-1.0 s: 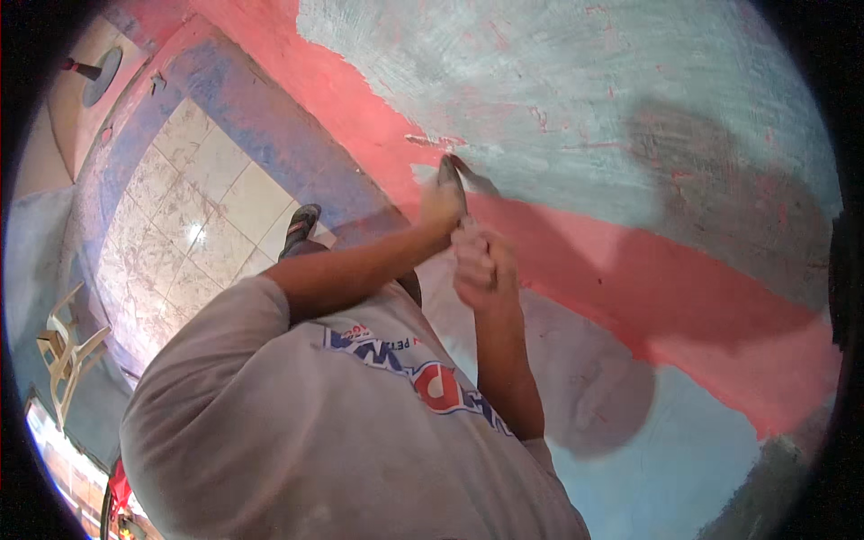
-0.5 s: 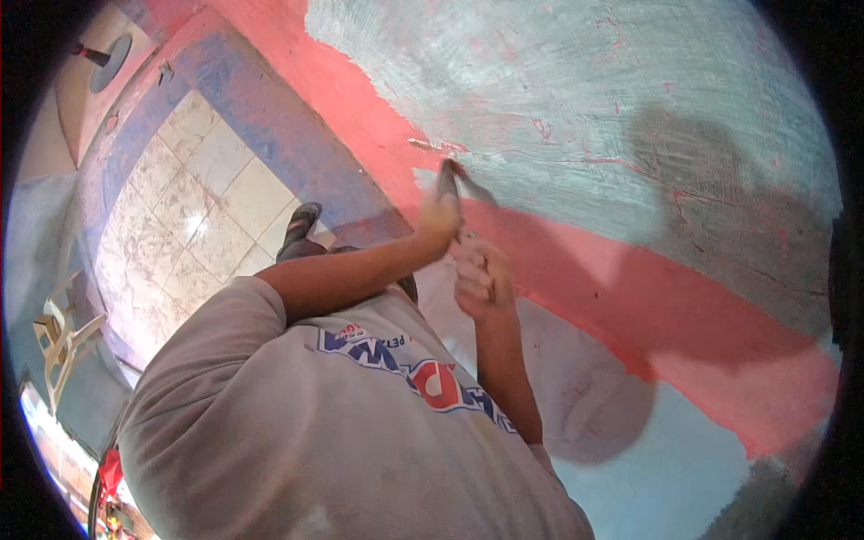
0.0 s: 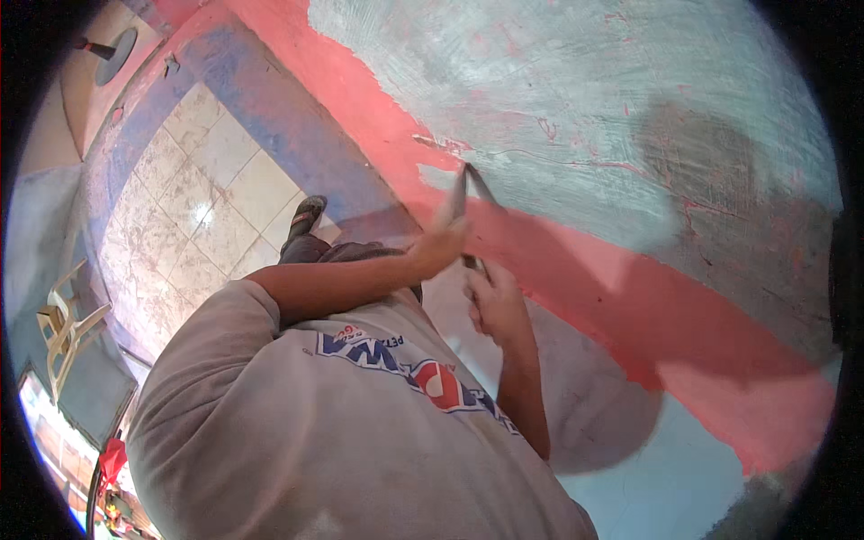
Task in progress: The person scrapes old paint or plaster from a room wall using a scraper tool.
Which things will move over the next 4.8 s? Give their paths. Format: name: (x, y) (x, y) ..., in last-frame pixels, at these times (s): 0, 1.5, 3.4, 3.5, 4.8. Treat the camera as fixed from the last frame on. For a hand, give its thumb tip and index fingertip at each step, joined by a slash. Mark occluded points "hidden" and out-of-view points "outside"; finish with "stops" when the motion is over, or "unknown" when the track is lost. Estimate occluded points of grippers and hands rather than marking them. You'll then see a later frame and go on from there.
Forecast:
metal trowel with wooden handle: (456, 213) (439, 195) (440, 200) (440, 195) (436, 195)
left hand: (465, 217)/(464, 180) (450, 196)/(438, 165) (445, 187)/(447, 184) (445, 185)/(446, 184) (427, 183)/(431, 179)
right hand: (477, 275)/(470, 277) (467, 253)/(466, 238) (469, 263)/(465, 246) (469, 257)/(464, 240) (450, 252)/(450, 234)

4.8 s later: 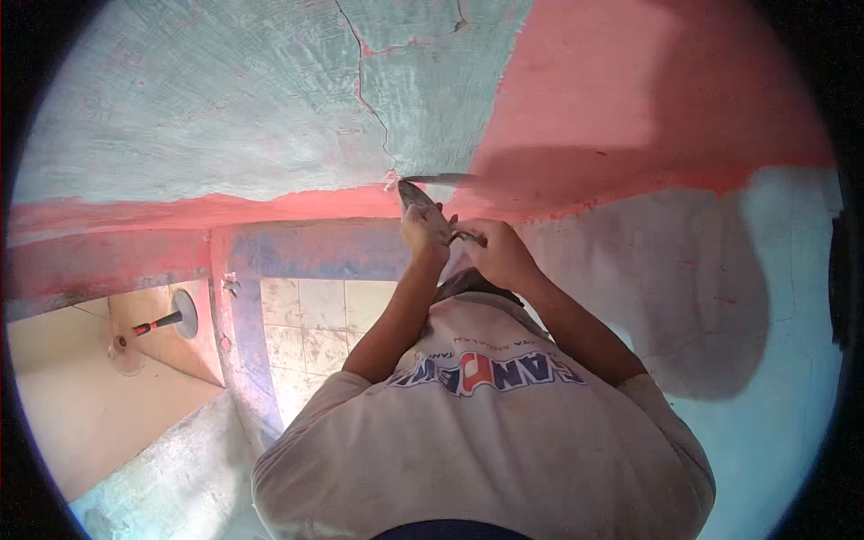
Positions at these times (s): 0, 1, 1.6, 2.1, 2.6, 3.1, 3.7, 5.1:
metal trowel with wooden handle: (427, 213) (405, 219) (405, 223) (417, 211) (428, 202) (426, 203) (432, 201) (421, 205)
left hand: (421, 210)/(423, 204) (386, 206)/(413, 187) (395, 216)/(415, 210) (412, 224)/(413, 206) (415, 198)/(423, 190) (420, 205)/(423, 191) (425, 212)/(430, 197) (414, 212)/(414, 197)
right hand: (467, 243)/(457, 230) (393, 240)/(410, 245) (415, 235)/(415, 259) (425, 197)/(419, 204) (440, 184)/(435, 186) (441, 203)/(439, 206) (452, 202)/(448, 206) (437, 195)/(431, 197)

